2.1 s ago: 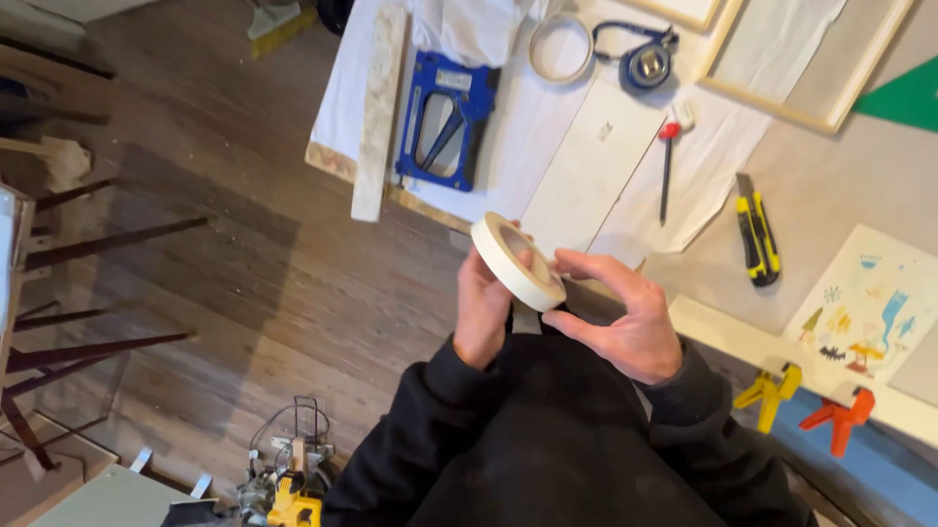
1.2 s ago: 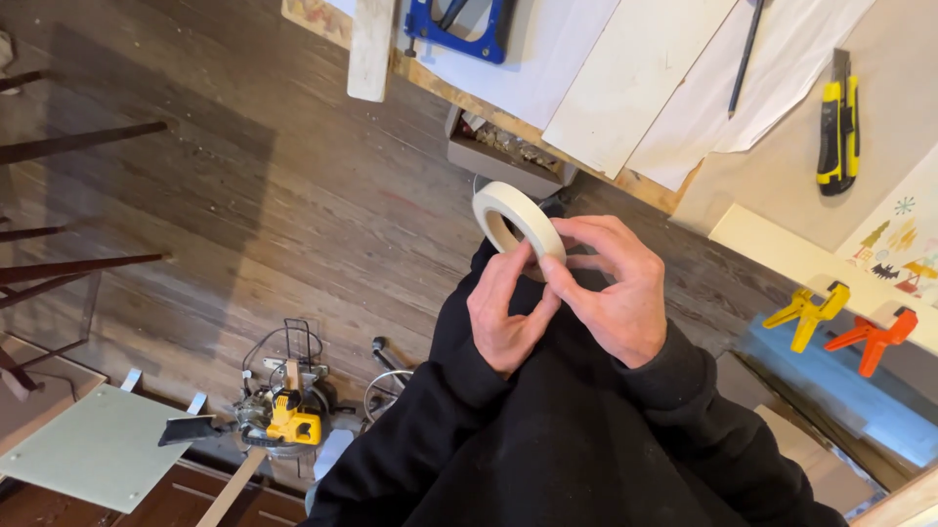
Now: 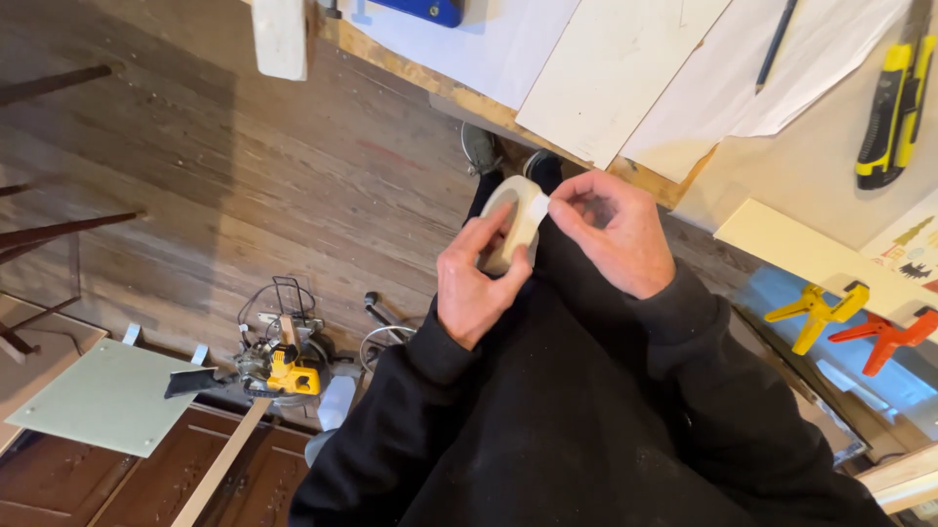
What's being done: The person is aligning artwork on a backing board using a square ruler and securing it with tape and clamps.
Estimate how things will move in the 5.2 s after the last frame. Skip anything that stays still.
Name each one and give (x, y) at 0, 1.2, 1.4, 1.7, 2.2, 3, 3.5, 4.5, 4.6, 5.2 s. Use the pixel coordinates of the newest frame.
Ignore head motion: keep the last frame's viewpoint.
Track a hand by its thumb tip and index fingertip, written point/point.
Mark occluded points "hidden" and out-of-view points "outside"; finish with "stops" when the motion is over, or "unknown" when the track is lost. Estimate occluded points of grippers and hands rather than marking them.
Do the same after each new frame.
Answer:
white masking tape roll: (513, 224) (504, 213) (505, 212) (504, 206) (503, 177) (500, 174) (499, 172) stops
left hand: (526, 250)/(508, 204) (512, 243)/(510, 197) (512, 241)/(512, 197) (514, 230)/(515, 187) (511, 184)/(506, 145) (510, 175)/(507, 146) (510, 175)/(507, 146) (510, 175)/(506, 144) (509, 174)/(506, 144) (507, 177)/(481, 126)
right hand: (548, 207)/(555, 197) (527, 209)/(524, 169) (528, 205)/(528, 179) (533, 183)/(533, 168) (535, 140)/(538, 128) (532, 130)/(532, 119) (533, 128)/(531, 118) (532, 124)/(539, 118) (529, 128)/(539, 118) (536, 119)/(538, 112)

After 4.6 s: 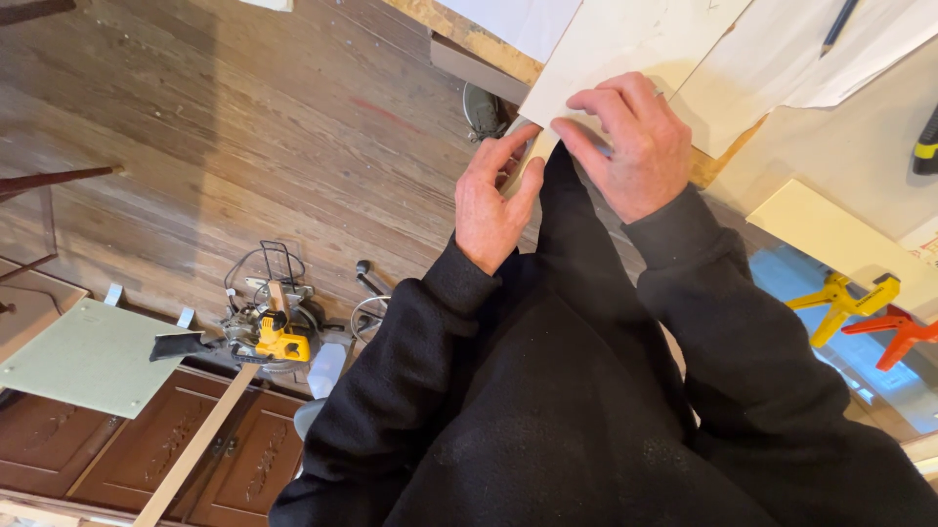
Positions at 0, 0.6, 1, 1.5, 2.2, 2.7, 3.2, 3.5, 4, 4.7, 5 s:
yellow and black utility knife: (928, 146) (928, 146) (928, 146) (928, 146) (928, 146) (928, 146) (802, 157) (477, 267) (417, 277) (406, 275) (405, 271)
left hand: (536, 168)/(536, 134) (533, 171)/(510, 111) (535, 170)/(515, 109) (531, 169)/(510, 110) (526, 170)/(508, 110) (540, 170)/(514, 109) (575, 158)/(511, 105) (575, 154)/(505, 107) (573, 151)/(502, 104) (580, 157)/(506, 105) (580, 156)/(505, 105)
right hand: (564, 118)/(577, 108) (573, 109)/(577, 103) (557, 120)/(574, 90) (548, 126)/(564, 90) (549, 146)/(563, 91) (873, 80)/(931, 69) (809, 152)/(874, 98) (639, 211)/(629, 156) (615, 208)/(580, 161) (605, 201)/(571, 156) (606, 201)/(570, 155)

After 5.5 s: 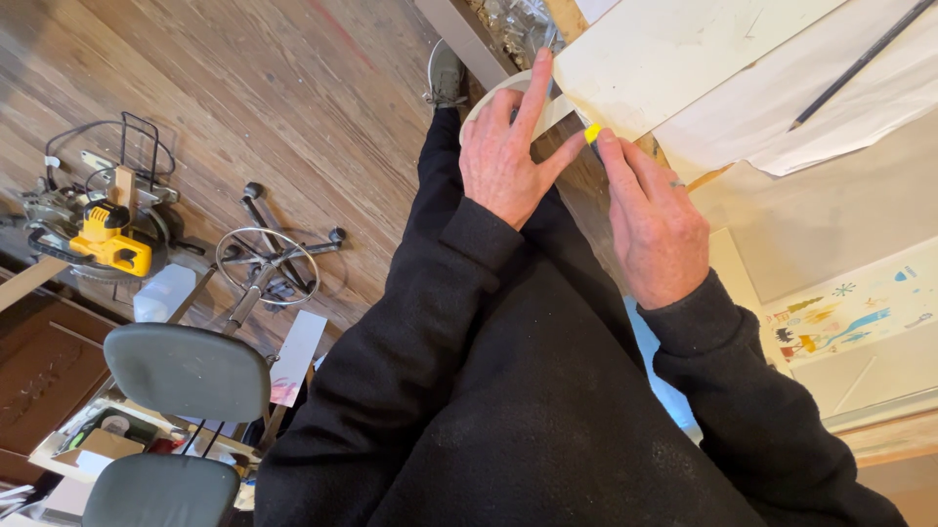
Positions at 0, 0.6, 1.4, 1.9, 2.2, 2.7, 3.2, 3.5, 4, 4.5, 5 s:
white masking tape roll: (513, 114) (511, 110) (517, 118) (511, 111) (511, 108) (506, 100) (508, 102) (507, 105) (509, 100) stops
yellow and black utility knife: (598, 146) (597, 146) (587, 150) (589, 152) (585, 154) (580, 147) (579, 149) (571, 151) (587, 144) (599, 150) (613, 159)
left hand: (587, 133)/(542, 55) (587, 128)/(541, 54) (589, 128)/(545, 53) (582, 128)/(551, 56) (596, 150)/(553, 57) (597, 154)/(550, 54) (594, 149)/(549, 52) (595, 149)/(549, 52) (599, 146)/(549, 54) (600, 148)/(548, 52) (609, 141)/(545, 47)
right hand: (616, 190)/(609, 131) (620, 192)/(611, 135) (616, 186)/(610, 129) (612, 184)/(603, 121) (608, 183)/(604, 121) (607, 183)/(600, 119) (607, 186)/(602, 123) (608, 189)/(602, 127) (611, 192)/(606, 133) (615, 197)/(609, 136) (623, 212)/(621, 148)

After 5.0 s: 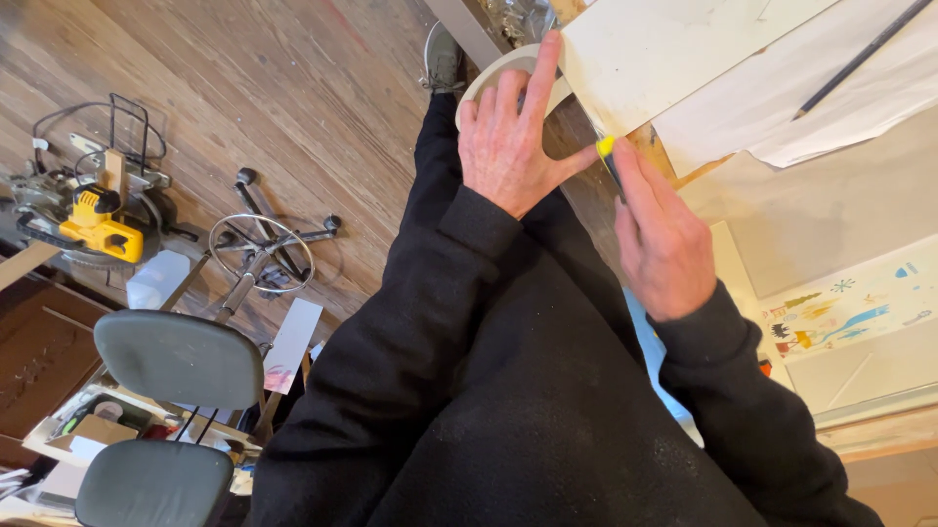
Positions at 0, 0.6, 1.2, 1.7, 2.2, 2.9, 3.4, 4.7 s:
white masking tape roll: (509, 88) (463, 174) hidden hidden hidden hidden hidden hidden
yellow and black utility knife: (611, 162) (680, 190) (637, 219) (626, 209) (613, 143) (583, 134) (573, 133) (565, 127)
white rectangular backing board: (679, 47) (679, 47) (679, 47) (679, 47) outside outside stops
left hand: (611, 137)/(547, 39) (479, 198)/(482, 153) unknown
right hand: (622, 211)/(622, 145) (653, 214)/(700, 151) (604, 237)/(671, 193) (600, 219)/(656, 177) (604, 170)/(623, 104) (590, 179)/(582, 113) (585, 187)/(570, 118) (582, 189)/(560, 114)

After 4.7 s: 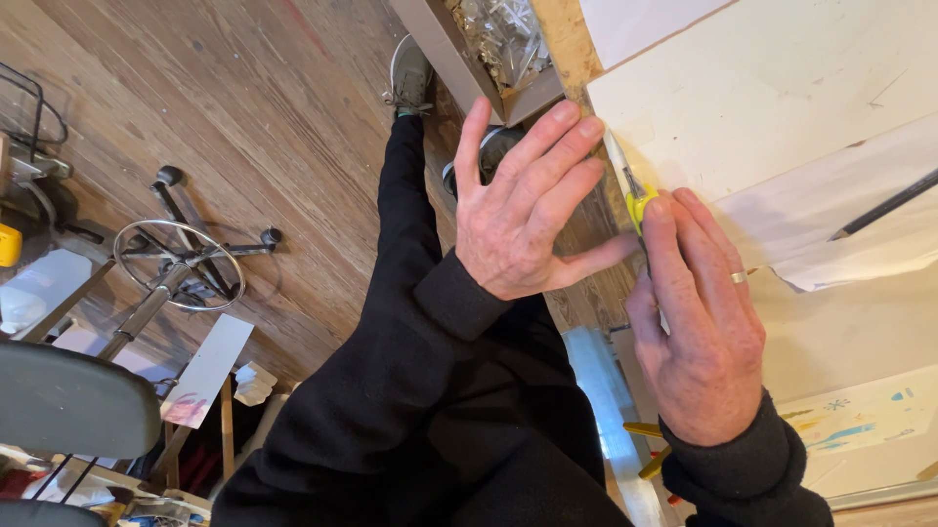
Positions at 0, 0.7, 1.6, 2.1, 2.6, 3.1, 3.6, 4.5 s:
yellow and black utility knife: (640, 217) (639, 218) (660, 237) (641, 213) stops
right hand: (646, 288)/(646, 206) (647, 290)/(646, 209) (655, 287)/(674, 219) (646, 273)/(653, 199) stops

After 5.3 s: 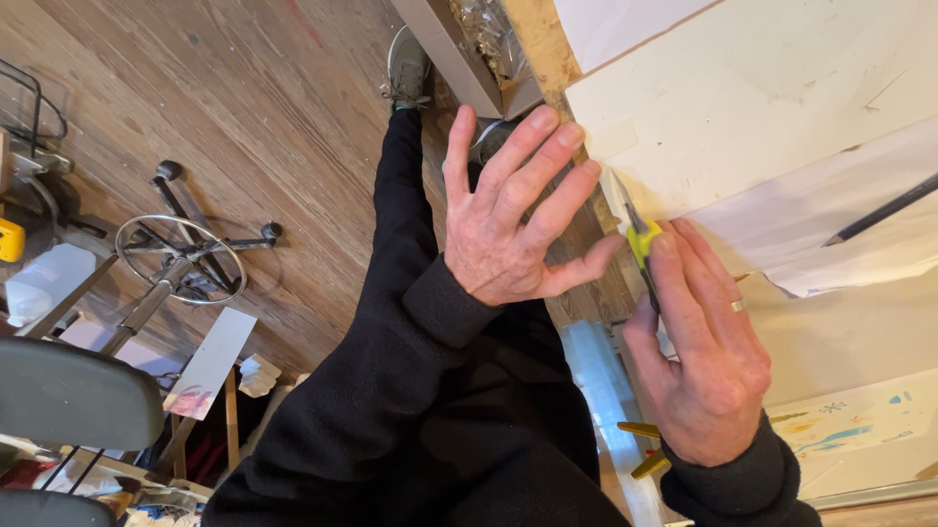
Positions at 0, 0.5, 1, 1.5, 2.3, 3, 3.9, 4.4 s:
yellow and black utility knife: (643, 249) (643, 235) (638, 230) (634, 227) (636, 225) (639, 238) (647, 232) (638, 226)
right hand: (646, 309)/(657, 242) (642, 288)/(653, 213) (643, 285)/(648, 213) (643, 286)/(644, 217) (642, 290)/(645, 214) (644, 301)/(650, 227) (641, 284)/(658, 213) (643, 282)/(649, 211)

